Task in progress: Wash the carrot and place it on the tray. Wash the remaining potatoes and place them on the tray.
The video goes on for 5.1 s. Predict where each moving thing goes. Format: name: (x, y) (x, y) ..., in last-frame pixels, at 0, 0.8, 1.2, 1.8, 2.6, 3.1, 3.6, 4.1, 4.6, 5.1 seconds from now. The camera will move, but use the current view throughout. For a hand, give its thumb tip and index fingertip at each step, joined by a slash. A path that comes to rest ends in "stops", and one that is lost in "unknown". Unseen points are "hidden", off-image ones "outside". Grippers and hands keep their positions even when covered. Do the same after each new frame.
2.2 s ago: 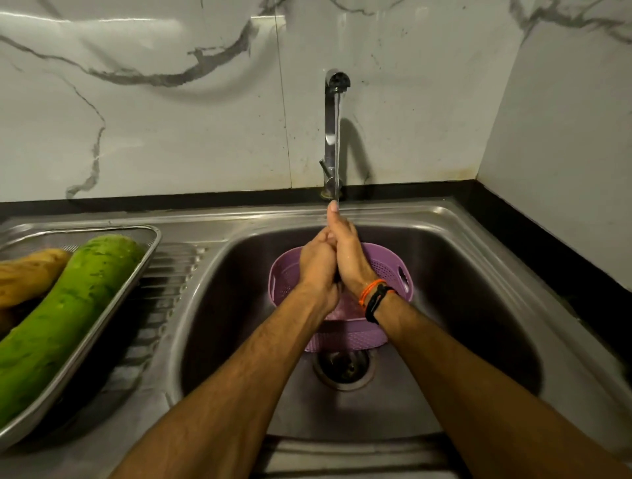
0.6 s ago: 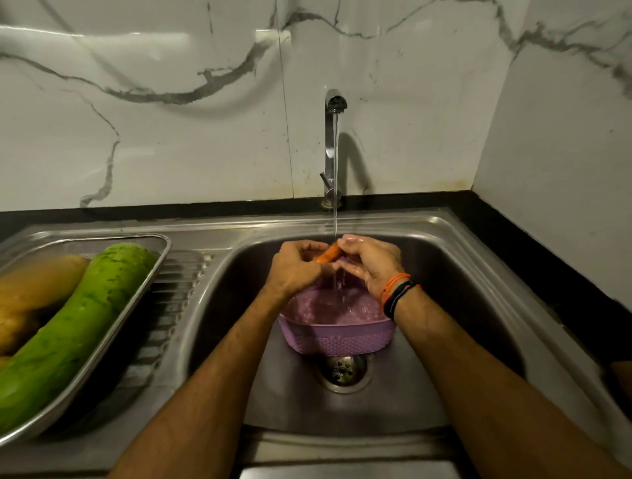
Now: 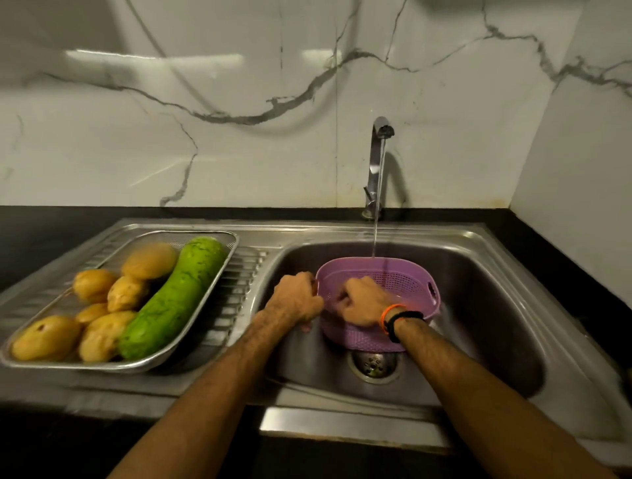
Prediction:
small orange carrot: hidden hidden (171, 214) (169, 230) (166, 249) stops
yellow potato: hidden hidden hidden hidden hidden hidden (367, 285) (371, 258) (371, 242) (358, 251)
left hand: (316, 300)/(315, 291) (272, 258)/(277, 241) (168, 231)/(163, 198) (179, 254)/(170, 228) (348, 299)/(343, 282) (353, 329)/(353, 324) (370, 277)/(367, 286) (364, 262)/(371, 259) (366, 255)/(371, 244) (363, 255)/(363, 244)
right hand: (337, 308)/(338, 305) (313, 304)/(314, 294) (213, 277)/(216, 260) (201, 266)/(208, 245) (373, 304)/(377, 291) (378, 311)/(383, 303) (369, 307)/(375, 292) (381, 255)/(375, 240) (359, 222)/(366, 233) (358, 223)/(354, 238)

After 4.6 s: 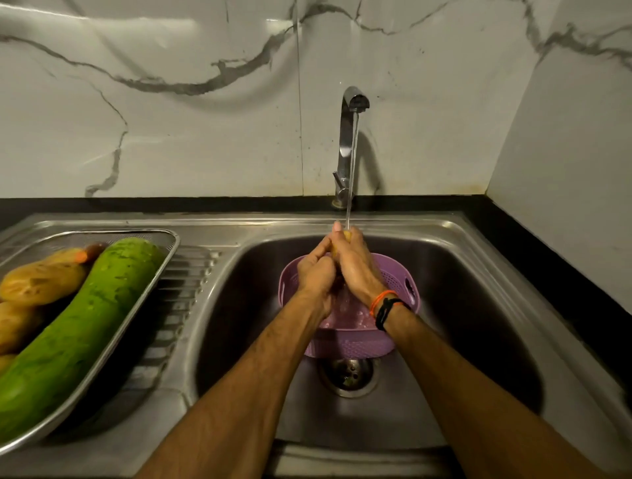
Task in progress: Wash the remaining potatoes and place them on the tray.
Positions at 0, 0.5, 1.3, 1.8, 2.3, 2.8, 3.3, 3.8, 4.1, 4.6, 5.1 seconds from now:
yellow potato: (347, 238) (331, 249) (341, 240) (337, 241) (333, 243) (332, 232) (337, 232) (337, 238) (337, 240) (342, 241) (336, 235)
left hand: (341, 254)/(346, 240) (337, 253)/(337, 239) (342, 246)/(344, 238) (338, 241)/(349, 243) (340, 248)/(345, 240) (336, 237)/(333, 232) (344, 245)/(338, 229) (323, 239)/(334, 233) (331, 244)/(330, 234) (333, 245)/(333, 232) (340, 248)/(342, 229)
right hand: (332, 217)/(340, 227) (331, 217)/(327, 233) (327, 221)/(342, 226) (326, 218)/(338, 224) (328, 220)/(345, 217) (323, 222)/(332, 223) (336, 215)/(341, 219) (338, 241)/(335, 233) (347, 240)/(348, 228) (356, 232)/(350, 220) (339, 226)/(341, 222)

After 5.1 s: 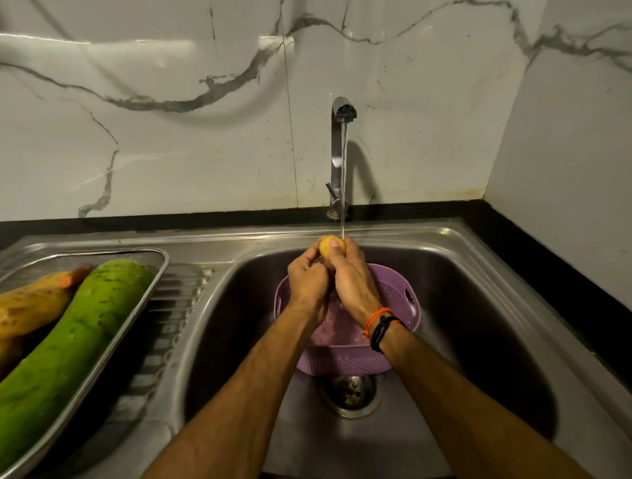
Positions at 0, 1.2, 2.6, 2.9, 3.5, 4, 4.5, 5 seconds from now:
left hand: (335, 261)/(337, 241) (340, 256)/(347, 253) (331, 249)/(333, 240) (343, 254)/(336, 237) (338, 268)/(331, 244) (336, 267)/(341, 245) (329, 260)/(340, 245) (325, 253)/(329, 241)
right hand: (333, 238)/(336, 234) (327, 236)/(335, 230) (321, 227)/(333, 229) (356, 219)/(322, 241) (347, 250)/(336, 251) (328, 236)/(330, 234) (322, 232)/(331, 231) (319, 244)/(337, 228)

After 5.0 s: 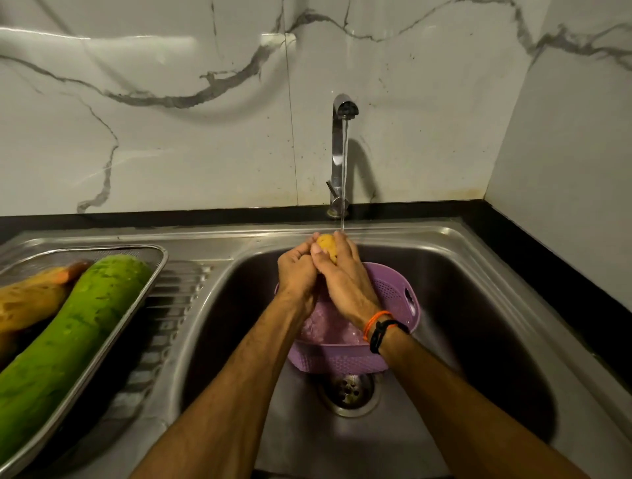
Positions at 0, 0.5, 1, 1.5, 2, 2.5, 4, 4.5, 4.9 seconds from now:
left hand: (325, 251)/(329, 239) (334, 264)/(337, 241) (355, 232)/(342, 224) (376, 242)/(361, 235) (360, 233)/(341, 225) (360, 236)/(346, 226) (341, 262)/(335, 238) (331, 250)/(326, 238) (330, 255)/(336, 250)
right hand: (319, 242)/(337, 227) (334, 239)/(343, 230) (332, 251)/(349, 242) (340, 278)/(339, 233) (333, 268)/(326, 223) (341, 269)/(340, 232) (346, 230)/(336, 233) (314, 228)/(327, 231) (316, 227)/(335, 229)

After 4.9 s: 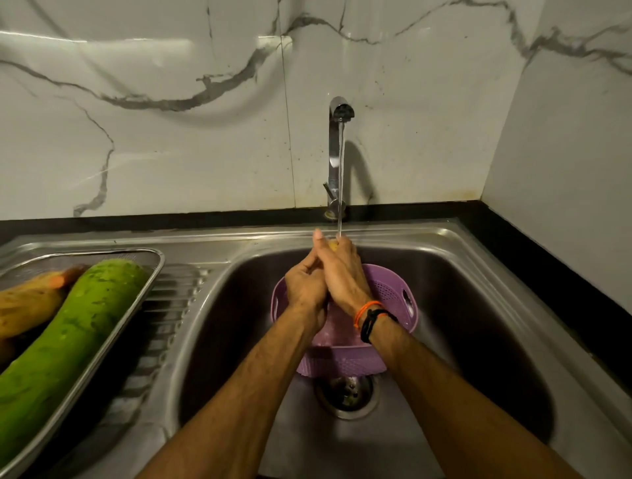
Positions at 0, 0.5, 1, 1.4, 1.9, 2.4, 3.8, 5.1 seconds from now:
yellow potato: (333, 246) (318, 252) (336, 248) (334, 256) (335, 263) (286, 279) (100, 274) outside
left hand: (328, 257)/(334, 252) (308, 248)/(324, 244) (331, 254)/(332, 245) (330, 257)/(331, 244) (321, 254)/(335, 258) (318, 272)/(300, 273) (132, 291)/(96, 257) (210, 311)/(198, 275)
right hand: (313, 229)/(333, 231) (298, 250)/(326, 232) (320, 232)/(334, 237) (346, 222)/(325, 244) (387, 235)/(354, 256) (319, 297)/(317, 303) (162, 324)/(160, 302) (233, 285)/(238, 261)

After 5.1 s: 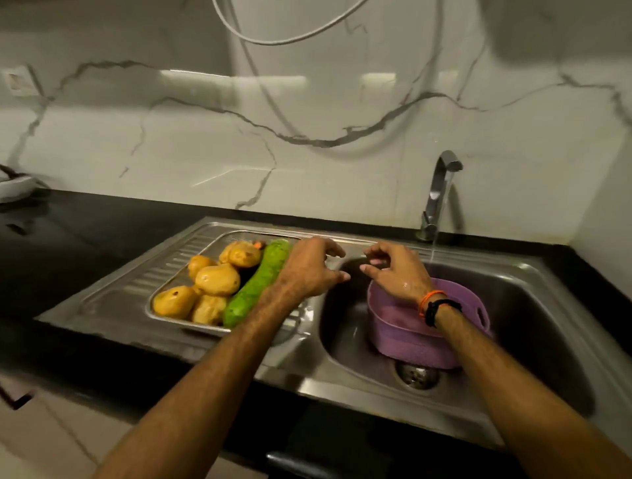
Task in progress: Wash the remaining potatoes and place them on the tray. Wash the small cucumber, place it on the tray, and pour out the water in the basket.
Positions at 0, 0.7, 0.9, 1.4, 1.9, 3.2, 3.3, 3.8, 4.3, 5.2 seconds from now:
purple plastic basket: (427, 322) (427, 322) (427, 322) (427, 322) (422, 317) (425, 313) (423, 318) (419, 314) (422, 304) (422, 311)
small dark green cucumber: hidden hidden hidden hidden hidden (423, 368) (423, 368) (423, 368) (423, 368) (423, 281)
left hand: (350, 277)/(342, 255) (414, 308)/(401, 292) (417, 308)/(404, 293) (409, 303)/(396, 290) (387, 312)/(367, 306) (384, 289)/(378, 304) (385, 303)/(378, 310) (386, 308)/(379, 307) (389, 290)/(364, 284) (416, 270)/(411, 278)
right hand: (360, 267)/(363, 253) (430, 242)/(437, 251) (420, 217)/(439, 233) (440, 273)/(453, 276) (460, 321)/(473, 325) (473, 304)/(471, 314) (464, 314)/(467, 317) (460, 327)/(474, 322) (429, 354)/(428, 352) (424, 275)/(422, 278)

